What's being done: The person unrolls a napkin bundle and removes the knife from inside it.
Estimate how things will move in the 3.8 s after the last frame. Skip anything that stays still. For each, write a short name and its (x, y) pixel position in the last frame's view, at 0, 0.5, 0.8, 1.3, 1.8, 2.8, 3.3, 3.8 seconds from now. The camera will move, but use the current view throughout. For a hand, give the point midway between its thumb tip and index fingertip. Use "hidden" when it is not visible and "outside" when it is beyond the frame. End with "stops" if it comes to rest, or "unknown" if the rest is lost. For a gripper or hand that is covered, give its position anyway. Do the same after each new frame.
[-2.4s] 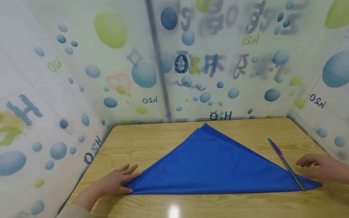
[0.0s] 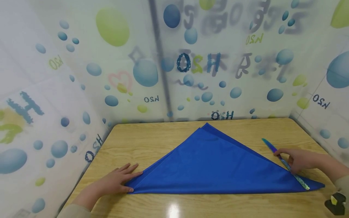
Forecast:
iridescent table knife: (285, 163) (285, 163) (286, 163) (286, 159) (281, 150) (274, 142) (273, 142) hidden
right hand: (281, 165) (279, 163) (281, 163) (280, 158) (274, 148) (269, 142) (269, 142) unknown

